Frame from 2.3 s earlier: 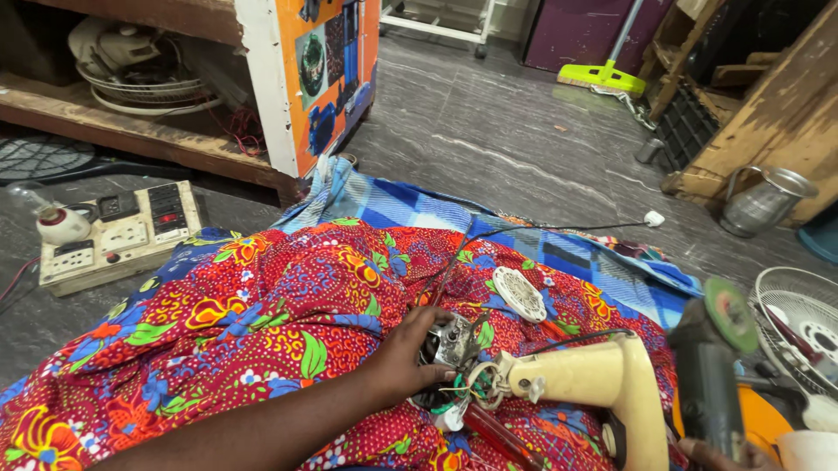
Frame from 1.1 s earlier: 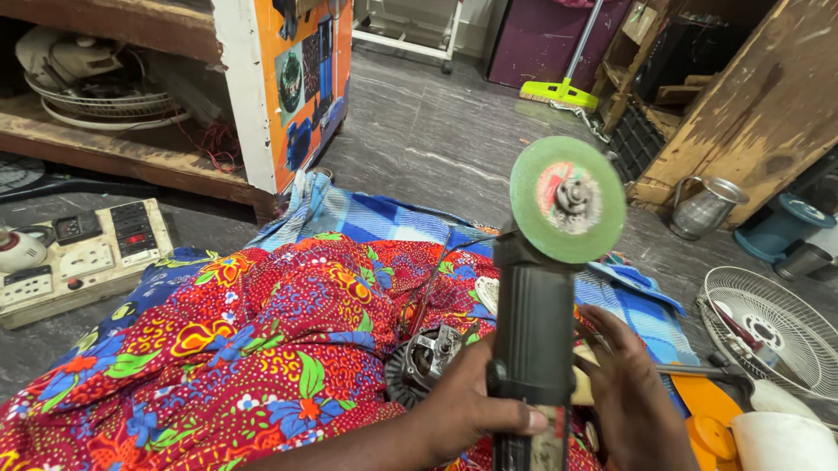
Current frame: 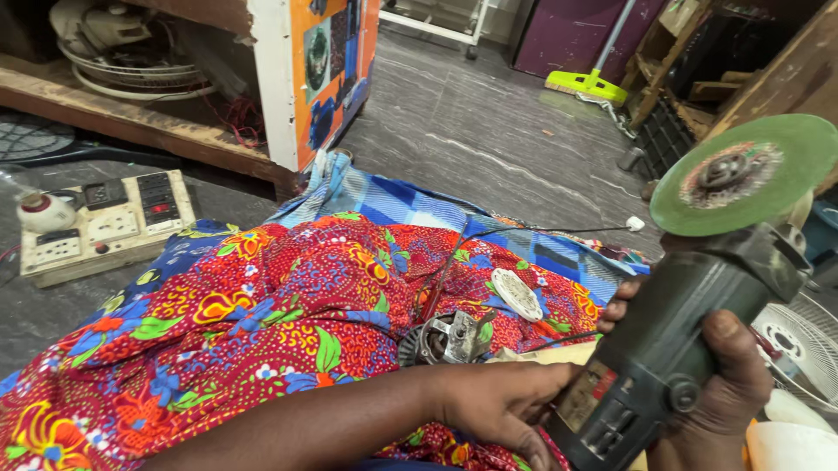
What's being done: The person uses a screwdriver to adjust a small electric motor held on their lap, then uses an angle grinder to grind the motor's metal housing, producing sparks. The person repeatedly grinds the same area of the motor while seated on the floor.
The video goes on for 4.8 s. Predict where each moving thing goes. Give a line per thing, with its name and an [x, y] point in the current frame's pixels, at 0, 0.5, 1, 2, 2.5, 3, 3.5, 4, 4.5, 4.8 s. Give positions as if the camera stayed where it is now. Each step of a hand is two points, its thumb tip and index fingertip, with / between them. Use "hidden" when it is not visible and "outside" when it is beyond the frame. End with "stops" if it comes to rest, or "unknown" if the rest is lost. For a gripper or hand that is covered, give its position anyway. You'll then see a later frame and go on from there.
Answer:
angle grinder with green disc: [681, 314] [652, 314] [597, 314] [581, 346] [579, 353] [557, 374] [482, 377] [451, 367] [448, 355] [455, 356]
fan motor with cream stand: [511, 356] [511, 356] [511, 356] [513, 364] [484, 298] [483, 314] [502, 299] stops
left hand: [557, 465]/[596, 407] [565, 470]/[585, 401] outside/[569, 425] [454, 390]/[462, 312] [474, 354]/[430, 291] [455, 366]/[436, 296] [429, 394]/[420, 413] [419, 406]/[432, 410] [413, 395]/[431, 398] [423, 393]/[441, 395]
right hand: [720, 323]/[661, 276] [646, 309]/[637, 282] [589, 345]/[570, 314] [551, 408]/[573, 344] [551, 421]/[577, 354] [539, 448]/[566, 372] [481, 459]/[499, 376] [463, 443]/[485, 359] [455, 430]/[479, 350] [456, 431]/[484, 349]

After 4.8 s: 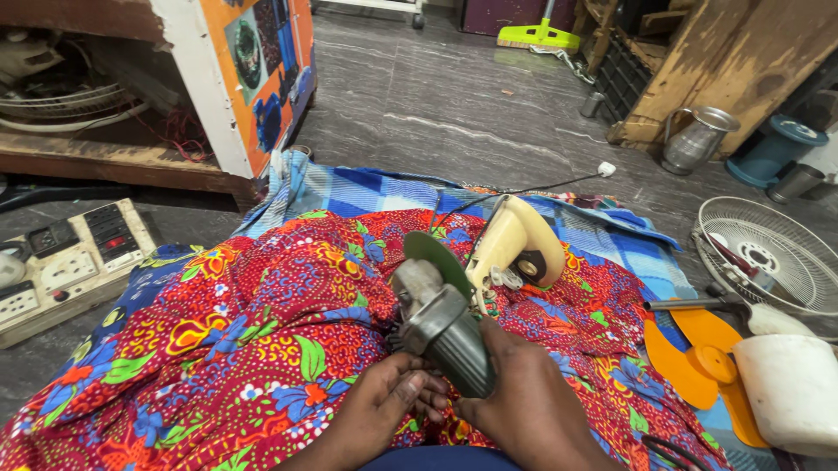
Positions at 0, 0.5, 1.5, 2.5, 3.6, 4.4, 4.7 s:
angle grinder with green disc: [448, 334] [558, 308] [535, 318] [450, 332] [541, 293] [577, 273] [560, 274]
fan motor with cream stand: [490, 264] [490, 264] [490, 264] [490, 264] [473, 275] [504, 310] [506, 306]
left hand: [425, 375]/[442, 373] [456, 363]/[427, 323] [491, 376]/[490, 352] [426, 358]/[428, 359] [499, 371]/[438, 299] [444, 358]/[451, 281] [446, 339]/[459, 270]
right hand: [460, 406]/[476, 321] [575, 388]/[577, 310] [556, 393]/[555, 313] [466, 407]/[479, 333] [532, 366]/[564, 292] [564, 347]/[603, 275] [545, 349]/[584, 280]

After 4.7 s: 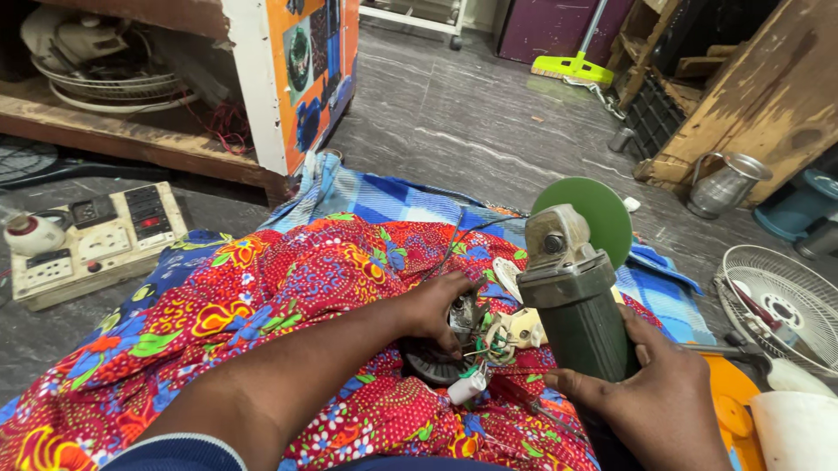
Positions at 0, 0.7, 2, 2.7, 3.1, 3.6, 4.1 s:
angle grinder with green disc: [577, 304] [511, 311] [434, 361] [440, 356] stops
fan motor with cream stand: [517, 330] [547, 341] stops
left hand: [453, 356]/[473, 288] [446, 345]/[432, 346] [445, 419]/[450, 381] [432, 412]/[442, 363] stops
right hand: [555, 377]/[601, 313] [494, 393]/[528, 324] [454, 455]/[474, 360] [454, 444]/[469, 355] [453, 441]/[470, 359] [453, 443]/[480, 351] [453, 441]/[477, 352]

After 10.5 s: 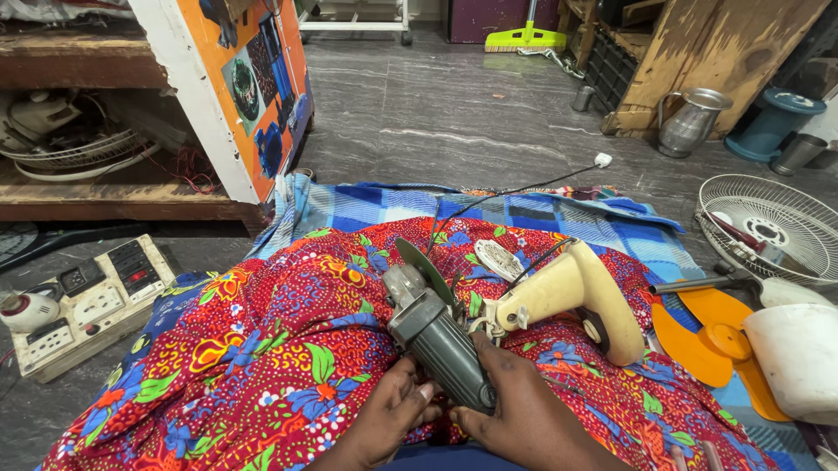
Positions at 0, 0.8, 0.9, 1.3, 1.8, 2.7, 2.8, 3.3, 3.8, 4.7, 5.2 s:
right hand: [459, 415]/[470, 329] [462, 410]/[470, 330] [462, 409]/[472, 330] [463, 408]/[475, 330] [462, 409]/[471, 329] [459, 409]/[463, 336] [460, 409]/[463, 337] [461, 411]/[466, 339] [460, 407]/[453, 336] [459, 412]/[455, 324] [463, 410]/[470, 329]

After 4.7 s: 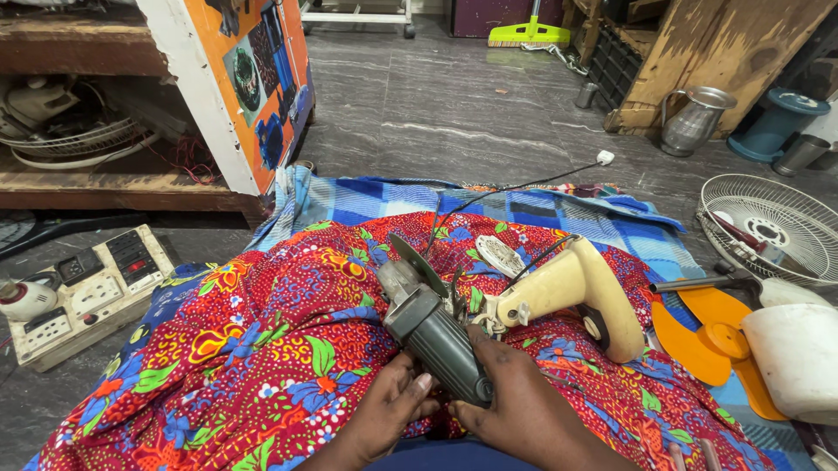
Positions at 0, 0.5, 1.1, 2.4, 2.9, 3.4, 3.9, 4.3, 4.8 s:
angle grinder with green disc: [431, 331] [436, 331] [438, 329] [403, 323] [384, 328] [384, 334] [396, 328] stops
pliers with pink handles: [695, 457] [695, 457] [695, 457] [695, 457] [695, 457] [661, 369] [639, 311] [626, 278] [493, 234]
left hand: [428, 376]/[438, 350] [427, 375]/[440, 353] [429, 374]/[443, 349] [442, 367]/[430, 328] [420, 360]/[393, 315] [418, 366]/[393, 321] [429, 361]/[404, 314] [424, 360]/[399, 320] [426, 360]/[402, 321]
right hand: [458, 406]/[455, 320] [461, 405]/[469, 325] [460, 402]/[469, 325] [440, 412]/[449, 314] [471, 418]/[468, 340] [674, 421]/[699, 429] unknown

